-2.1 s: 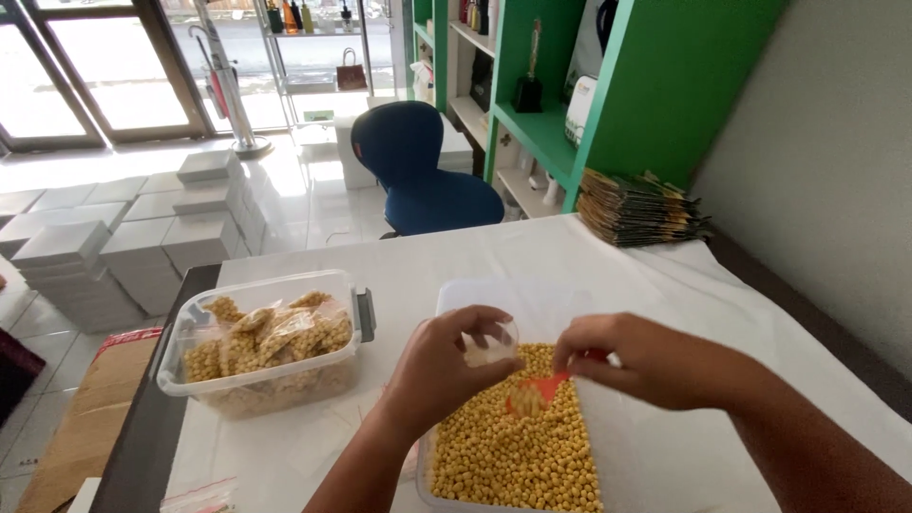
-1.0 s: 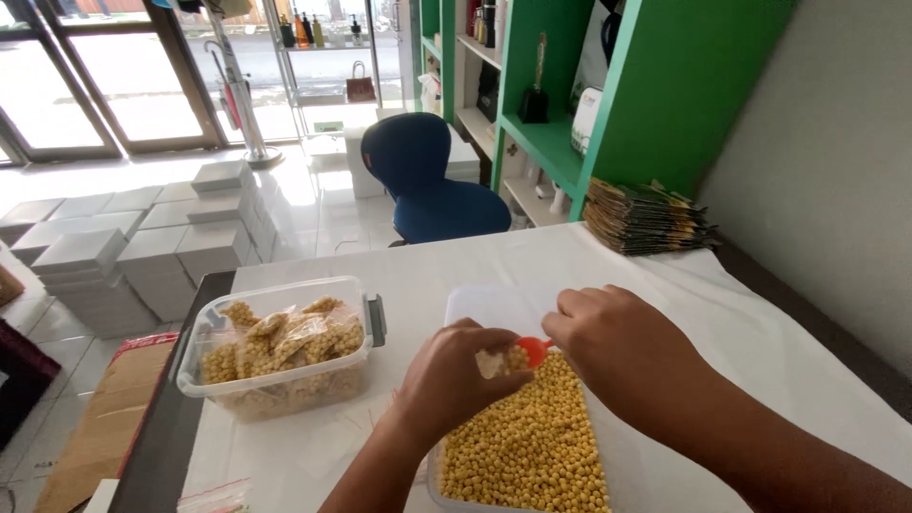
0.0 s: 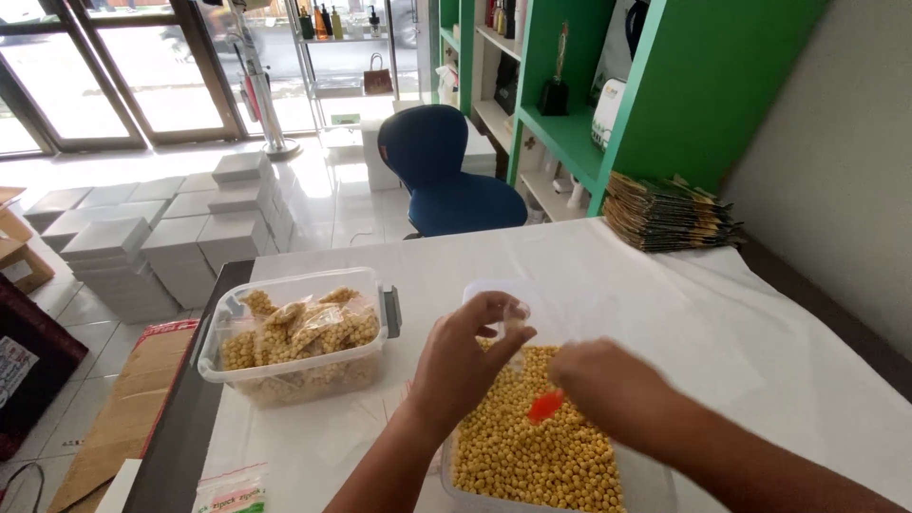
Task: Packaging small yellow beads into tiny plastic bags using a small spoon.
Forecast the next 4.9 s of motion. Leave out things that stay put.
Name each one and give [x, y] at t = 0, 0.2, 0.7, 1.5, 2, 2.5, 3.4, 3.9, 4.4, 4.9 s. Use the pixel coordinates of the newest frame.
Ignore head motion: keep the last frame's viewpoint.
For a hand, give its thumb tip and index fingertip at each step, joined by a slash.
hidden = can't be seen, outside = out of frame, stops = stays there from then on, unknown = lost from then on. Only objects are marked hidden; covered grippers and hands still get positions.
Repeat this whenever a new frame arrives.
small red plastic spoon: [556, 399] [544, 449] [572, 406] [584, 330] [526, 416] [543, 427] [594, 329] [593, 338] [595, 334] [584, 340]
tiny clear plastic zip bag: [513, 335] [516, 335] [512, 345] [519, 355] [499, 328] [505, 340] [514, 357] [518, 360] stops
left hand: [532, 328]/[521, 312] [537, 338]/[525, 310] [543, 356]/[526, 320] [544, 370]/[532, 333] [510, 310]/[512, 299] [531, 354]/[521, 319] [538, 375]/[533, 338] [543, 374]/[536, 340] [542, 369]/[538, 345] [543, 376]/[540, 354]
right hand: [578, 395]/[570, 398] [566, 434]/[569, 454] [583, 400]/[593, 410] [605, 333]/[597, 335] [545, 408]/[538, 406] [560, 422]/[569, 428] [598, 328]/[614, 347] [594, 337]/[608, 355] [600, 333]/[619, 352] [583, 338]/[610, 349]

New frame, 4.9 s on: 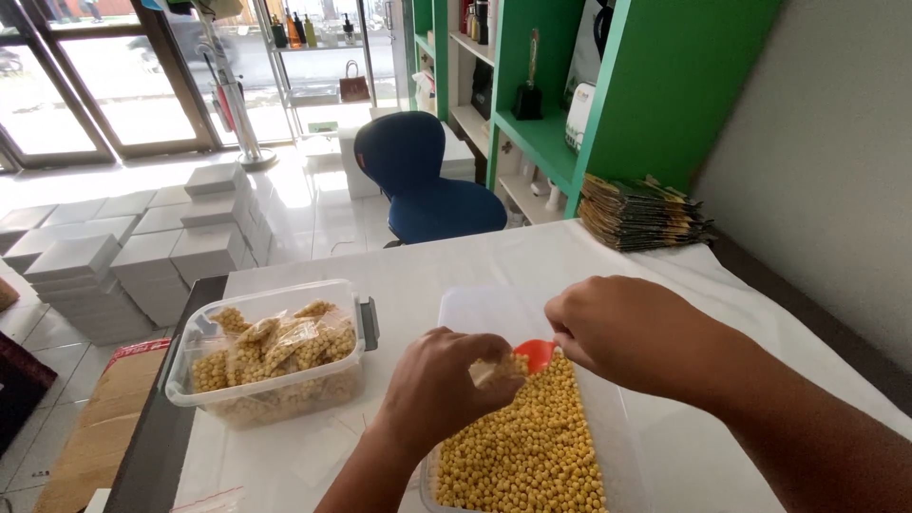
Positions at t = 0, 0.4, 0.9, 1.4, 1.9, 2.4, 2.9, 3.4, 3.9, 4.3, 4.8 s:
small red plastic spoon: [550, 348] [548, 341] [512, 352] [552, 311] [512, 464] stops
tiny clear plastic zip bag: [497, 370] [493, 370] [486, 367] [490, 350] [483, 356] [484, 350] [493, 358] [497, 359] [499, 363] [495, 353] [265, 321]
left hand: [519, 382]/[515, 360] [515, 381]/[512, 358] [515, 372]/[514, 351] [502, 338]/[500, 325] [512, 364]/[497, 321] [502, 351]/[487, 324] [494, 343]/[493, 339] [496, 345]/[494, 343] [492, 347]/[492, 347] [488, 343]/[490, 343] [259, 291]/[255, 278]
right hand: [556, 343]/[583, 352] [561, 343]/[582, 346] [539, 359]/[532, 360] [567, 320]/[592, 329] [524, 432]/[533, 417] [498, 340]/[499, 346] [505, 341]/[507, 350] [503, 348]/[507, 352] [506, 347]/[510, 353] [508, 336]/[517, 350] [494, 370]/[517, 378]

